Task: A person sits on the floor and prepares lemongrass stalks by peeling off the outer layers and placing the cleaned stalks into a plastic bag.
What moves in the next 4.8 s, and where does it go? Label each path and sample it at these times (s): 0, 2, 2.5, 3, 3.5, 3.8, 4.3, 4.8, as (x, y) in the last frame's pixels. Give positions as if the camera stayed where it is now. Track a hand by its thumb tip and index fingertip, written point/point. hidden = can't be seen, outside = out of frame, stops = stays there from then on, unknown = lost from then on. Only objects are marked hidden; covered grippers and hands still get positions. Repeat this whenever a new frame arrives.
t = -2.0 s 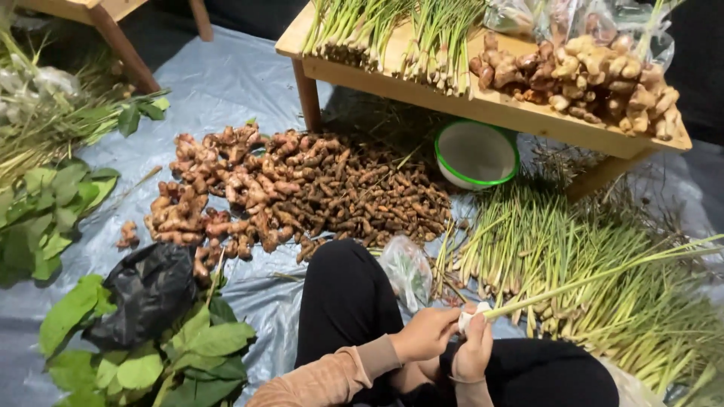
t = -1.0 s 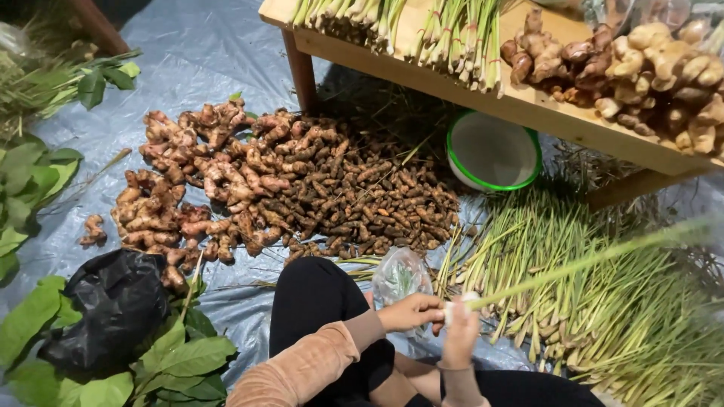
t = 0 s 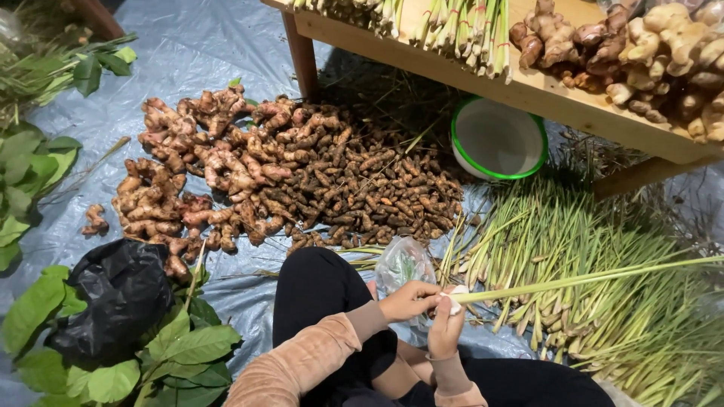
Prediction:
white wiping cloth: (455, 298) hidden hidden hidden (570, 324) (534, 293) (512, 301) (499, 285)
lemongrass stalk: (588, 278) (283, 4) outside hidden hidden hidden hidden hidden
left hand: (440, 300)/(446, 306) (275, 88)/(290, 81) (300, 2)/(309, 11) (301, 42)/(307, 42) (460, 277)/(470, 283) (443, 284)/(451, 283) (449, 295)/(457, 294) (461, 298)/(469, 303)

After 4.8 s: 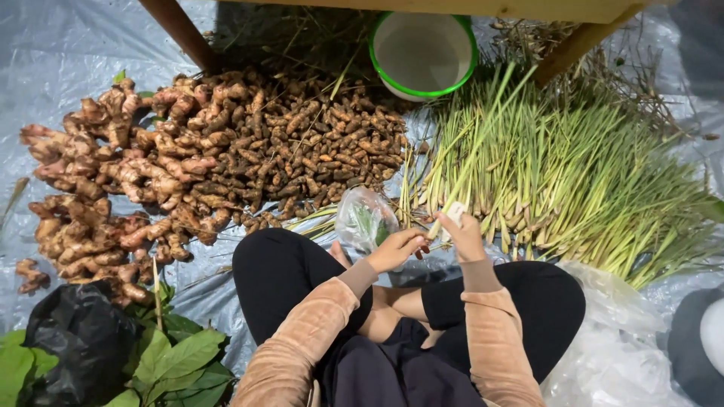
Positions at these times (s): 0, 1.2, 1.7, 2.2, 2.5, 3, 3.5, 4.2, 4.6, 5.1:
white wiping cloth: (455, 213) (428, 223) (417, 227) (420, 226) (442, 220) (431, 220) (433, 226) (434, 220) (516, 214) (615, 242)
lemongrass stalk: (480, 149) (469, 138) (477, 134) (501, 148) (502, 162) (505, 160) (508, 171) (499, 168) (542, 212) (538, 238)
left hand: (421, 236)/(431, 238) (414, 242)/(414, 252) (410, 229)/(414, 241) (414, 226)/(411, 240) (418, 229)/(417, 244) (415, 233)/(416, 248) (416, 236)/(418, 251) (416, 234)/(414, 250) (423, 246)/(419, 261) (409, 234)/(410, 245)
right hand: (437, 214)/(440, 216) (424, 216)/(418, 217) (418, 224)/(411, 215) (422, 222)/(411, 221) (447, 212)/(438, 214) (429, 217)/(438, 200) (441, 216)/(435, 210) (444, 213)/(437, 210) (534, 210)/(534, 201) (637, 248)/(633, 236)

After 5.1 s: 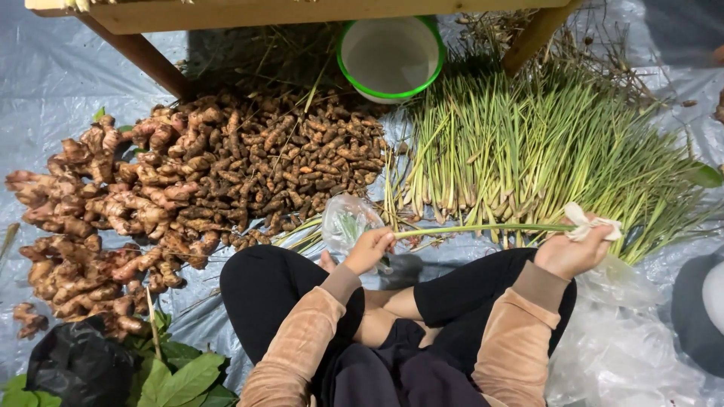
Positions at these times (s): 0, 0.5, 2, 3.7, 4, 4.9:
white wiping cloth: (590, 224) (482, 206) (447, 213) (612, 248) hidden hidden
lemongrass stalk: (515, 227) (467, 139) (482, 200) (499, 245) (454, 144) outside
left hand: (390, 236)/(392, 247) (378, 221)/(383, 235) (394, 236)/(395, 251) (390, 251)/(392, 255) (367, 218)/(373, 219) outside
right hand: (611, 228)/(607, 216) (508, 208)/(499, 197) (456, 210)/(451, 202) (645, 268)/(614, 261) unknown

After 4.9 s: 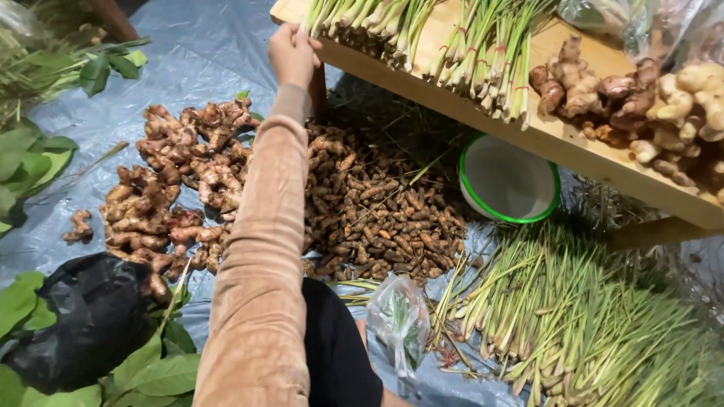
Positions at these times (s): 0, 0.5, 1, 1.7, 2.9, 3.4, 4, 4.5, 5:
white wiping cloth: hidden hidden outside outside hidden outside outside outside (478, 349)
lemongrass stalk: hidden hidden hidden hidden hidden hidden hidden outside (541, 307)
left hand: (301, 32)/(308, 28) (289, 27)/(268, 21) (309, 33)/(297, 18) (457, 313)/(460, 285) (449, 343)/(450, 345) (444, 339)/(446, 341) (445, 338)/(446, 341) (451, 342)/(454, 342) (455, 341)/(463, 335)

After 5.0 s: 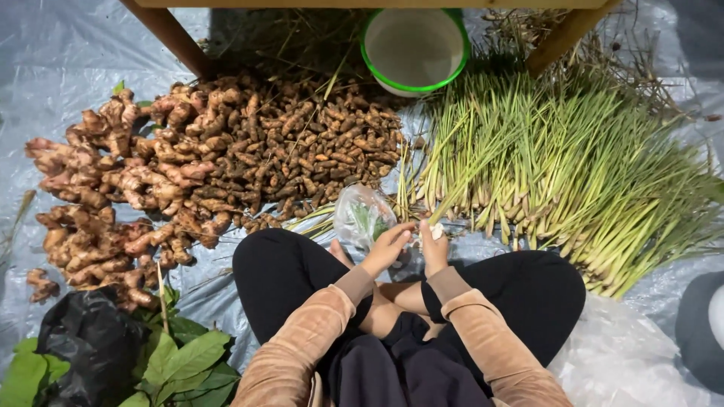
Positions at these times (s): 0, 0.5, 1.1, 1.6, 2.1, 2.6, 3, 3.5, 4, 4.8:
white wiping cloth: (436, 231) (447, 234) (423, 237) (420, 232) (422, 227) (416, 225) (413, 224) (413, 225) (436, 224) (574, 223)
lemongrass stalk: (475, 170) (462, 172) (453, 133) (465, 145) (464, 142) (465, 146) (468, 153) (462, 144) (485, 182) (550, 234)
lemongrass stalk: hidden (482, 172) hidden hidden hidden hidden hidden hidden hidden (463, 173)
left hand: (408, 231)/(415, 224) (406, 230)/(406, 235) (406, 229)/(409, 241) (409, 232)/(409, 244) (409, 232)/(410, 243) (407, 234)/(408, 245) (408, 235)/(406, 245) (405, 233)/(405, 245) (417, 244)/(413, 254) (429, 271)/(423, 283)
right hand: (423, 222)/(430, 225) (440, 221)/(441, 225) (417, 231)/(413, 232) (443, 221)/(421, 208) (439, 231)/(426, 207) (421, 229)/(416, 227) (422, 227)/(417, 228) (416, 232)/(410, 218) (444, 222)/(441, 211) (595, 216)/(584, 210)

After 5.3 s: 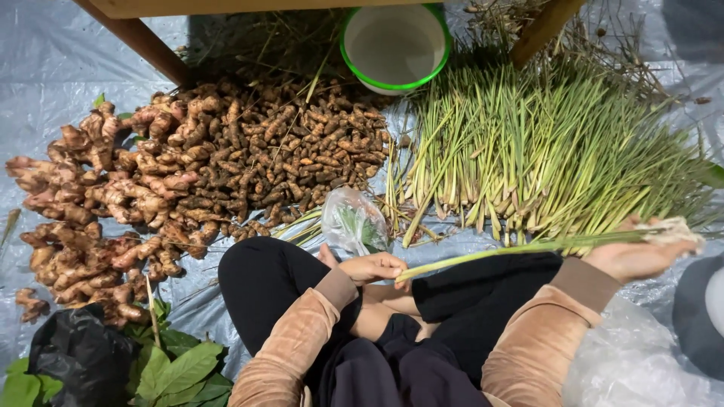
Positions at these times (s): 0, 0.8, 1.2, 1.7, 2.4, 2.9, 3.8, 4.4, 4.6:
white wiping cloth: (672, 233) (410, 219) (402, 224) (428, 211) (412, 223) (402, 227) (424, 214) (482, 204) (517, 207)
lemongrass stalk: (543, 246) (423, 123) (435, 115) (466, 152) (449, 161) (449, 140) (481, 151) (478, 211) (496, 220)
left hand: (400, 272)/(399, 285) (388, 229)/(395, 238) (392, 235)/(396, 240) (405, 246)/(403, 255) (403, 248)/(403, 257) (391, 239)/(392, 252) (395, 241)/(406, 242) (408, 261)/(410, 271) (406, 259)/(408, 269)
right hand: (694, 248)/(682, 217) (430, 212)/(412, 228) (413, 223)/(397, 227) (429, 211)/(429, 199) (415, 215)/(412, 218) (396, 233)/(395, 236) (419, 220)/(418, 209) (487, 201)/(479, 197) (528, 202)/(524, 194)

